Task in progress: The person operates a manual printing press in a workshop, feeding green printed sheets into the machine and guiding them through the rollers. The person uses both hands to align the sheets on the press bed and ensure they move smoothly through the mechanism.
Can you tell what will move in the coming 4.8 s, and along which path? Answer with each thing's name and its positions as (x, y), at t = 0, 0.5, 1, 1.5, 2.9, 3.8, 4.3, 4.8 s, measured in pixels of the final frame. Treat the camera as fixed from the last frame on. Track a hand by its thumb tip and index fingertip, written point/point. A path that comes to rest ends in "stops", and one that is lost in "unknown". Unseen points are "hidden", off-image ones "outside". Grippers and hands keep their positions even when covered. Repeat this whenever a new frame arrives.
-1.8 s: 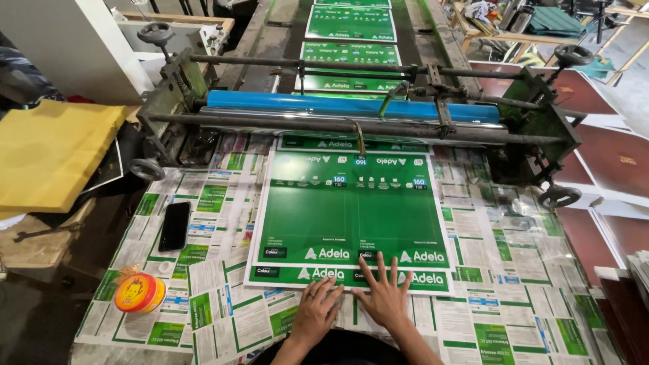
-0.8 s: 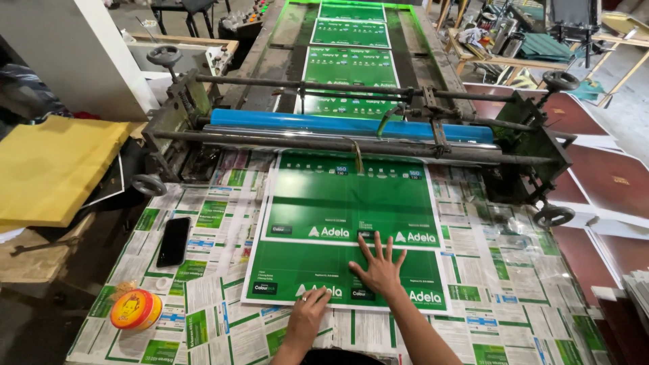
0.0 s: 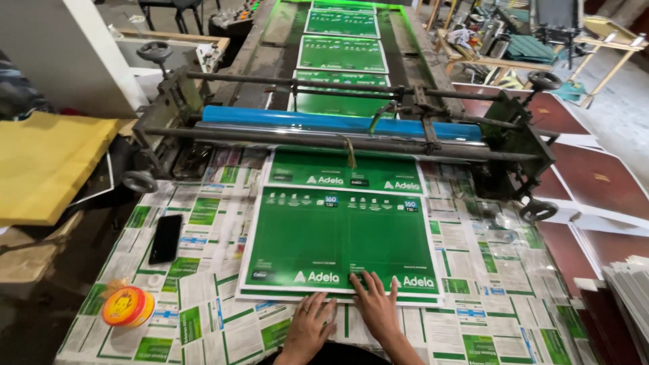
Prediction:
green printed sheet: (343, 228) (340, 219) (344, 206) (345, 188) (327, 93) stops
green printed sheet: hidden (339, 282) (339, 282) (339, 282) (338, 213) (343, 185) (350, 93) (350, 93)
green printed sheet: hidden hidden hidden hidden (338, 273) (338, 273) (332, 224) (338, 221)
left hand: (335, 323)/(333, 299) (334, 321)/(333, 299) (334, 316)/(332, 296) (311, 304)/(324, 290) (330, 316)/(328, 291) (321, 301)/(324, 285) (332, 316)/(330, 293) (332, 316)/(333, 298)
right hand: (357, 298)/(354, 275) (346, 308)/(355, 277) (347, 291)/(357, 262) (347, 264)/(357, 237) (343, 297)/(352, 267) (343, 262)/(354, 235) (371, 285)/(349, 260) (343, 307)/(354, 275)

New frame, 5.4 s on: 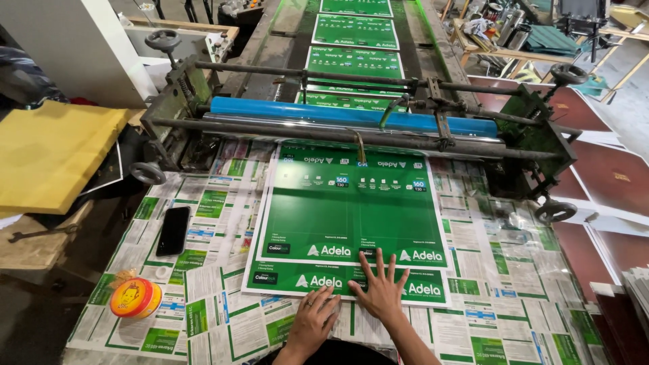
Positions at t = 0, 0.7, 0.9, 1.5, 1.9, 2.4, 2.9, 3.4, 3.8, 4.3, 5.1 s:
green printed sheet: (352, 203) (360, 185) (371, 48) (371, 48) (371, 48) (371, 48) (371, 48) (371, 48) (371, 48) (371, 48) hidden
green printed sheet: (347, 282) (347, 282) (354, 252) (362, 226) (356, 217) (358, 209) (361, 190) (364, 95) stops
green printed sheet: hidden hidden hidden hidden (349, 281) (349, 281) (349, 281) (354, 242) (353, 231) (354, 222) (356, 201)
left hand: (337, 314)/(337, 295) (329, 303)/(329, 286) (326, 301)/(327, 286) (337, 320)/(335, 296) (337, 317)/(336, 294) (338, 320)/(336, 298) (323, 297)/(330, 286) (311, 286)/(325, 271) (340, 323)/(339, 296) (342, 323)/(342, 298) (337, 320)/(336, 299)
right hand: (349, 283)/(362, 254) (349, 256)/(363, 229) (342, 292)/(353, 258) (359, 299)/(361, 275) (348, 309)/(358, 276) (349, 300)/(359, 269) (351, 271)/(362, 244) (368, 287)/(355, 261) (356, 298)/(363, 269) (352, 308)/(364, 277) (352, 282)/(365, 252)

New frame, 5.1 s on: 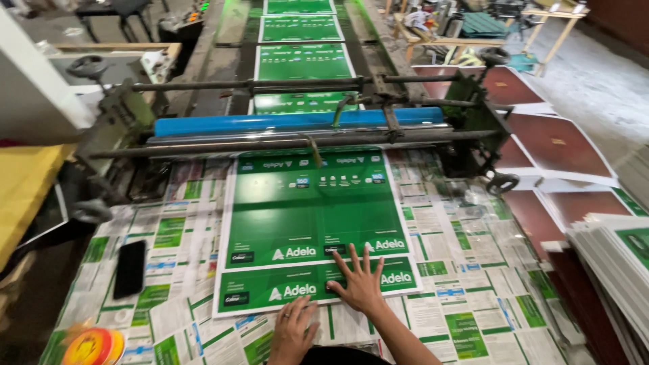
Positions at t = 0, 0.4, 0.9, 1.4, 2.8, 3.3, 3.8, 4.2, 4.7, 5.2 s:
green printed sheet: (314, 203) (321, 189) (287, 96) stops
green printed sheet: (317, 283) (317, 283) (317, 241) (312, 227) (314, 193) (286, 63) stops
green printed sheet: hidden hidden (316, 289) (316, 289) (316, 289) (314, 242) (311, 228) (312, 215) (311, 206) (297, 98)
green printed sheet: hidden hidden hidden hidden hidden (319, 291) (319, 291) (319, 291) (319, 291) (317, 258)
left hand: (317, 323)/(313, 302) (305, 306)/(304, 290) (310, 316)/(309, 297) (321, 324)/(317, 302) (295, 303)/(304, 291) (314, 321)/(307, 297) (312, 320)/(307, 298) (312, 319)/(307, 297) (308, 315)/(302, 293) (296, 301)/(303, 290)
right hand: (327, 283)/(335, 251) (326, 261)/(334, 231) (359, 273)/(336, 254) (333, 313)/(337, 280) (327, 273)/(335, 242) (358, 281)/(341, 261) (330, 311)/(337, 277) (331, 294)/(337, 263) (329, 283)/(335, 253) (329, 290)/(334, 252)

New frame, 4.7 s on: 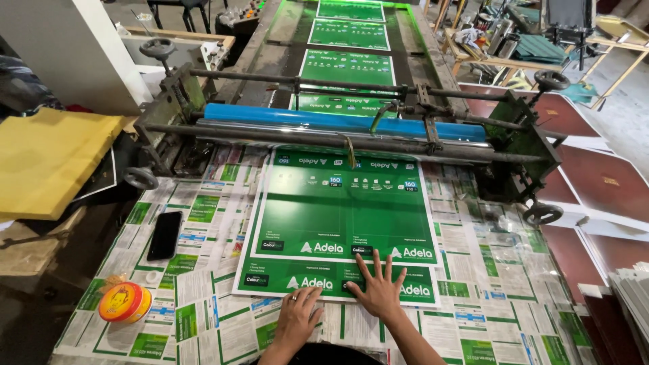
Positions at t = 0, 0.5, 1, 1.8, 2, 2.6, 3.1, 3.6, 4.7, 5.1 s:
green printed sheet: (346, 201) (346, 84) stops
green printed sheet: (338, 281) (340, 254) (341, 221) (340, 203) (343, 196) (346, 180) (350, 52) stops
green printed sheet: hidden hidden (337, 269) (337, 269) (337, 269) (337, 269) (346, 219) (344, 215) (341, 208) (341, 190)
left hand: (322, 310)/(319, 287) (312, 294)/(320, 285) (331, 314)/(330, 296) (332, 314)/(332, 295) (331, 315)/(331, 295) (321, 298)/(323, 279) (333, 308)/(334, 289) (334, 313)/(332, 291) (332, 315)/(330, 295) (329, 307)/(327, 287)
right hand: (347, 283)/(357, 254) (346, 289)/(356, 253) (377, 285)/(362, 265) (347, 294)/(357, 265) (347, 288)/(358, 260) (349, 262)/(360, 236) (378, 267)/(362, 245) (348, 308)/(355, 277) (348, 290)/(356, 261) (352, 264)/(360, 239)

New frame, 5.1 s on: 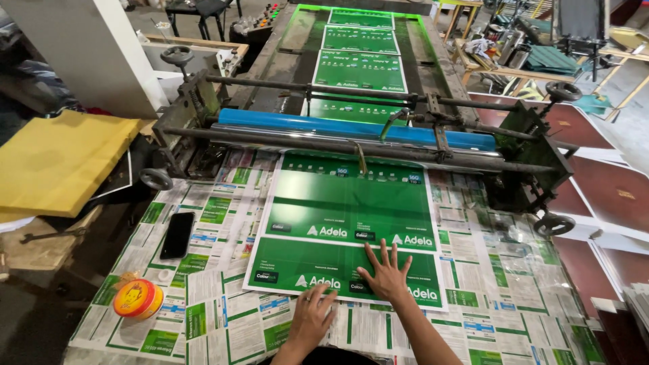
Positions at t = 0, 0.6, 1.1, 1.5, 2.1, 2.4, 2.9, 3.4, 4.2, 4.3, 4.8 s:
green printed sheet: (351, 195) (362, 90) stops
green printed sheet: (346, 271) (349, 238) (354, 212) (353, 209) (357, 195) (362, 186) (352, 95) stops
green printed sheet: hidden hidden (348, 276) (348, 276) (348, 276) (348, 276) (348, 235) (352, 217) (352, 203) (351, 200) (354, 188)
left hand: (336, 311)/(334, 292) (321, 296)/(325, 282) (340, 311)/(337, 291) (335, 315)/(334, 292) (334, 314)/(333, 293) (331, 301)/(329, 282) (316, 282)/(328, 268) (344, 317)/(343, 295) (341, 313)/(339, 292) (337, 308)/(335, 287) (329, 293)/(332, 281)
right hand: (359, 270)/(367, 245) (372, 300)/(364, 277) (391, 283)/(377, 267) (351, 309)/(359, 279) (354, 291)/(363, 263) (356, 272)/(364, 247) (381, 286)/(361, 265) (357, 303)/(365, 275) (355, 295)/(365, 267) (355, 291)/(365, 263) (358, 272)/(369, 246)

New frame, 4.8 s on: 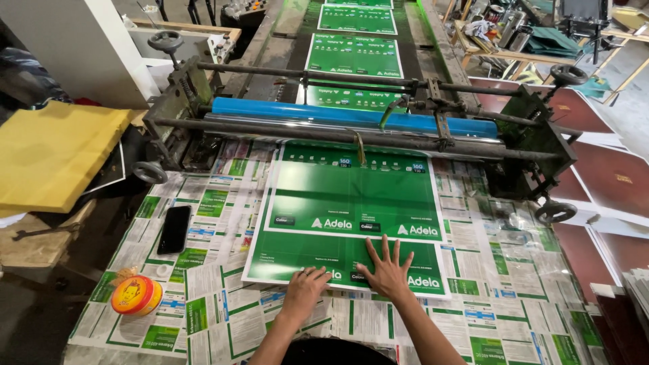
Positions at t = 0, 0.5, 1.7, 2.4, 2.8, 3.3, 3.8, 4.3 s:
green printed sheet: (354, 187) (361, 91) stops
green printed sheet: (347, 262) (347, 233) (352, 206) (360, 172) stops
green printed sheet: hidden (346, 279) (346, 279) (348, 259) (349, 226) (351, 219) (352, 210) (355, 199)
left hand: (328, 288)/(330, 275) (334, 310)/(331, 289) (331, 307)/(330, 290) (325, 291)/(329, 278) (336, 308)/(334, 287) (336, 310)/(334, 289) (337, 309)/(336, 289) (330, 300)/(329, 281)
right hand: (357, 266)/(368, 240) (380, 274)/(369, 257) (352, 288)/(363, 260) (354, 283)/(365, 251) (383, 271)/(370, 252) (352, 308)/(361, 277) (354, 297)/(364, 268) (355, 283)/(365, 254)

